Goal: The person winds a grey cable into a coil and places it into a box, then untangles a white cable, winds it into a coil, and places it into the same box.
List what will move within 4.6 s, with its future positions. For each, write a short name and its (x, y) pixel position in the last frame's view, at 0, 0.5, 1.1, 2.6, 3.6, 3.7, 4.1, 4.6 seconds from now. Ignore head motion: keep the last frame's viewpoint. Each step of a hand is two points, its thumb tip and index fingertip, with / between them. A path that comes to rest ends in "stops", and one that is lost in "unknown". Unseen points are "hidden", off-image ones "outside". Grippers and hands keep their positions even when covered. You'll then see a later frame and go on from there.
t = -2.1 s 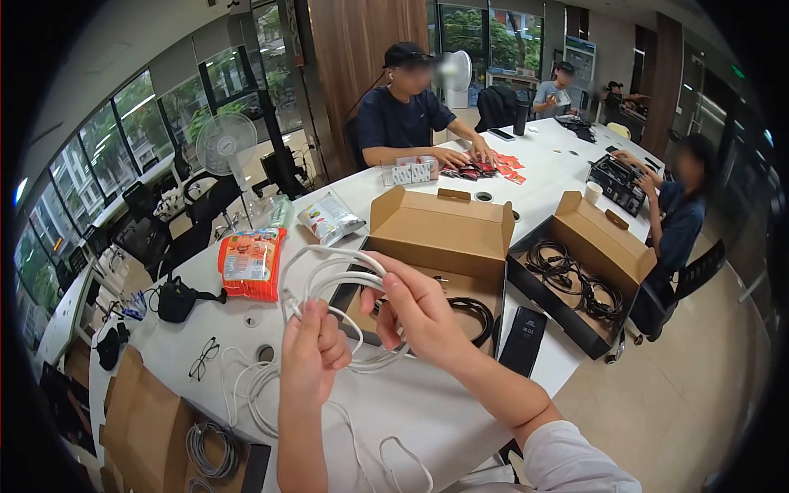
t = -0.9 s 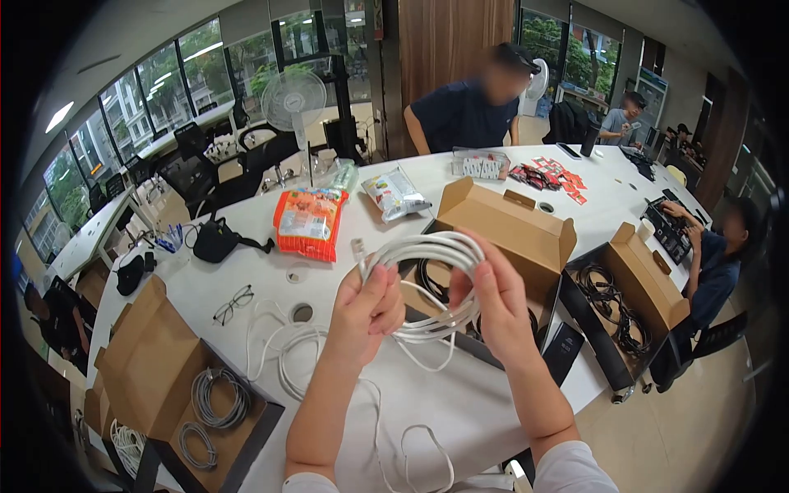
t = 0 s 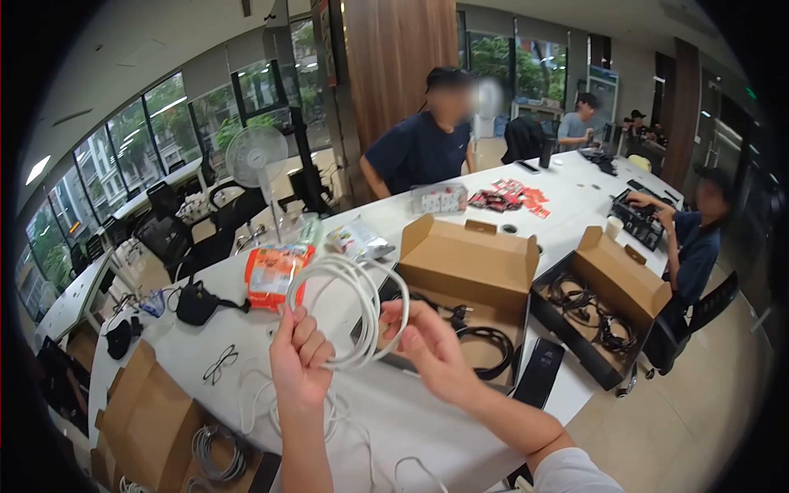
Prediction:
white cable: (339, 311) (377, 332) (372, 337) (389, 366) (412, 355) (414, 356) (423, 357) (415, 366)
left hand: (282, 308)/(293, 324) (329, 315)/(336, 341) (346, 326)/(350, 344) (380, 356)/(365, 368) (386, 345)/(357, 325) (392, 348)/(341, 302) (400, 353)/(381, 309) (366, 364)/(401, 383)
right hand: (403, 331)/(386, 311) (420, 328)/(405, 289) (410, 328)/(418, 288) (415, 351)/(403, 323) (428, 324)/(420, 305) (431, 323)/(421, 304) (440, 315)/(426, 304) (432, 319)/(417, 307)

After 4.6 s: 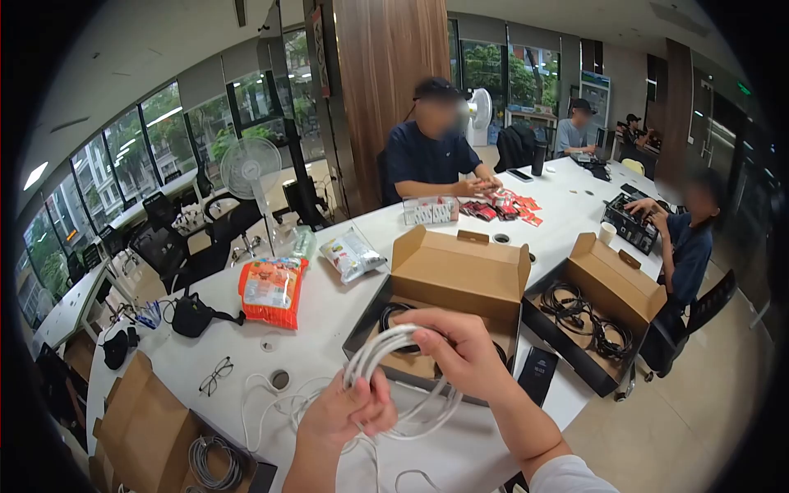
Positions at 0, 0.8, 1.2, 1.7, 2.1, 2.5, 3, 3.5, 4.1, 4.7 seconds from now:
white cable: (399, 380) (331, 347) (342, 349) (349, 351) (352, 350) (397, 371) (396, 366) (388, 388) (381, 367) (385, 364)
left hand: (351, 377)/(387, 396) (273, 348)/(288, 373) (285, 359)/(296, 387) (311, 364)/(325, 364) (330, 383)/(333, 353) (401, 394)/(364, 326) (406, 392)/(356, 322) (394, 399)/(355, 326) (367, 377)/(355, 333) (339, 355)/(353, 388)
right hand: (416, 333)/(401, 321) (355, 431)/(353, 385) (357, 433)/(376, 409) (354, 424)/(374, 404) (379, 404)/(386, 388) (404, 369)/(404, 351) (387, 385)/(390, 378) (394, 365)/(393, 370) (398, 365)/(395, 345) (397, 340)/(393, 338)

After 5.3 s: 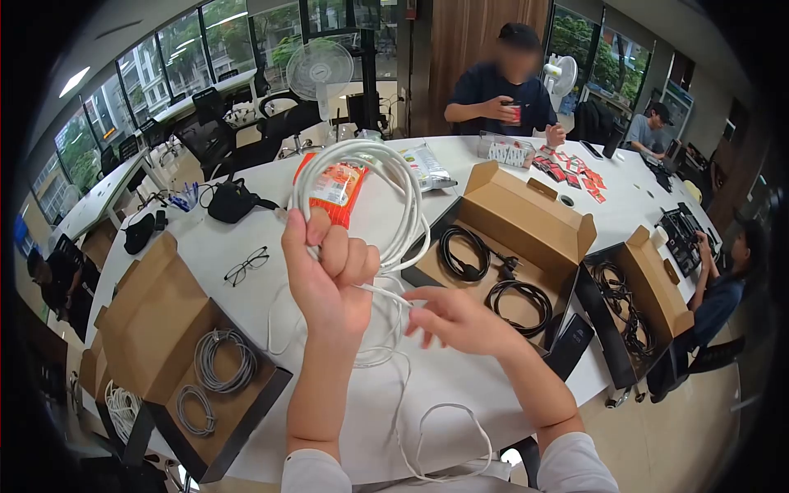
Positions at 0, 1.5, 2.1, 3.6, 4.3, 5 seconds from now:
white cable: (360, 212) (439, 230) (433, 236) (487, 281) (478, 270) (475, 275)
left hand: (286, 210)/(312, 245) (406, 210)/(414, 237) (403, 223)/(409, 228) (436, 306)/(409, 274) (409, 284)/(371, 234) (406, 268)/(393, 241)
right hand: (418, 317)/(407, 306) (489, 203)/(470, 181) (492, 221)/(473, 181) (556, 258)/(545, 216) (541, 253)/(531, 215) (564, 271)/(542, 231)

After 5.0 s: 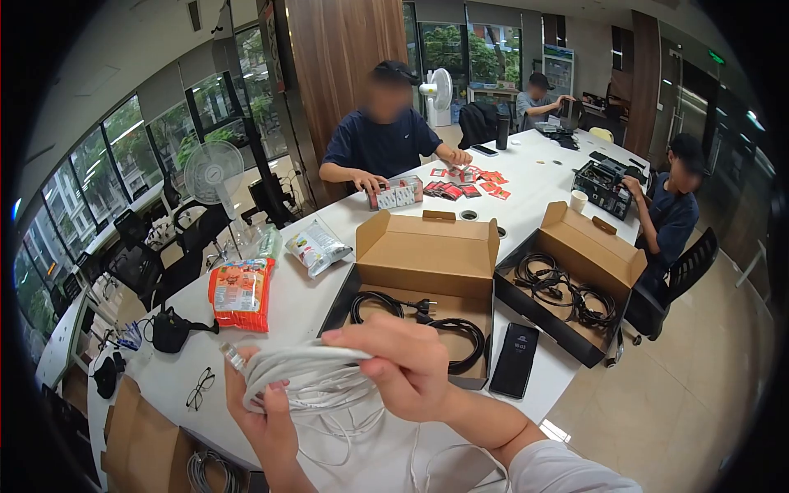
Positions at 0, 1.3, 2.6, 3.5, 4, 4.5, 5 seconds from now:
white cable: (308, 377) (164, 359) (99, 460) (128, 391) (123, 398) (123, 396) (117, 404)
left hand: (269, 380)/(257, 358) (126, 400)/(155, 413) unknown
right hand: (357, 365)/(332, 330) (326, 420)/(297, 381) (308, 315)/(318, 330) (306, 409)/(285, 380) (324, 323)/(314, 319) (320, 319)/(308, 311) (316, 327)/(302, 316)

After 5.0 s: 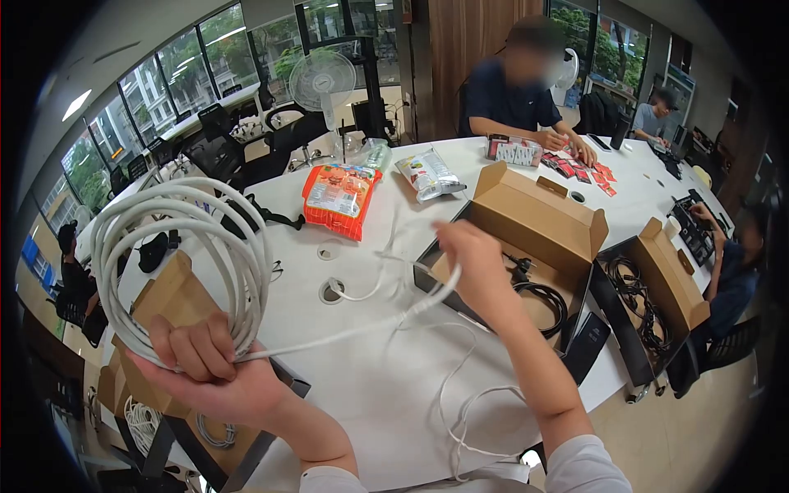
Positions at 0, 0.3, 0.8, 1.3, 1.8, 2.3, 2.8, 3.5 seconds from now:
white cable: (182, 274) (183, 274) (167, 288) (221, 264) (226, 269) (191, 289) (170, 303) (114, 360)
left hand: (133, 352)/(180, 366) (132, 362)/(179, 367) (131, 405)/(172, 389) (156, 395)/(216, 386) (168, 384)/(206, 347) (142, 402)/(197, 393) (123, 410)/(171, 411) (115, 467)/(138, 463)
right hand: (452, 244)/(442, 228) (455, 251)/(451, 241) (445, 252)/(447, 253) (509, 218)/(503, 185) (523, 205)/(517, 193) (472, 227)/(467, 218) (460, 226)/(463, 222) (483, 203)/(480, 224)

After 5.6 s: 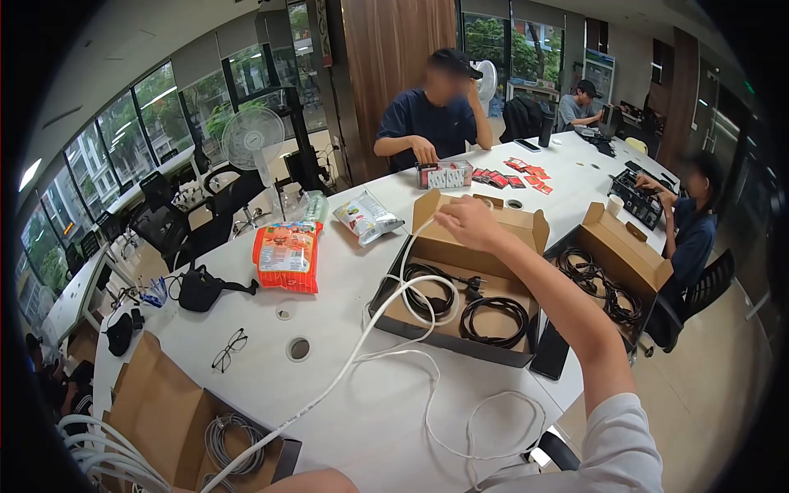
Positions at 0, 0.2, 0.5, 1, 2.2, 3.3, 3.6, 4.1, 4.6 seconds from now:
white cable: hidden hidden hidden hidden (113, 441) (275, 319) (290, 313) (320, 301) (343, 338)

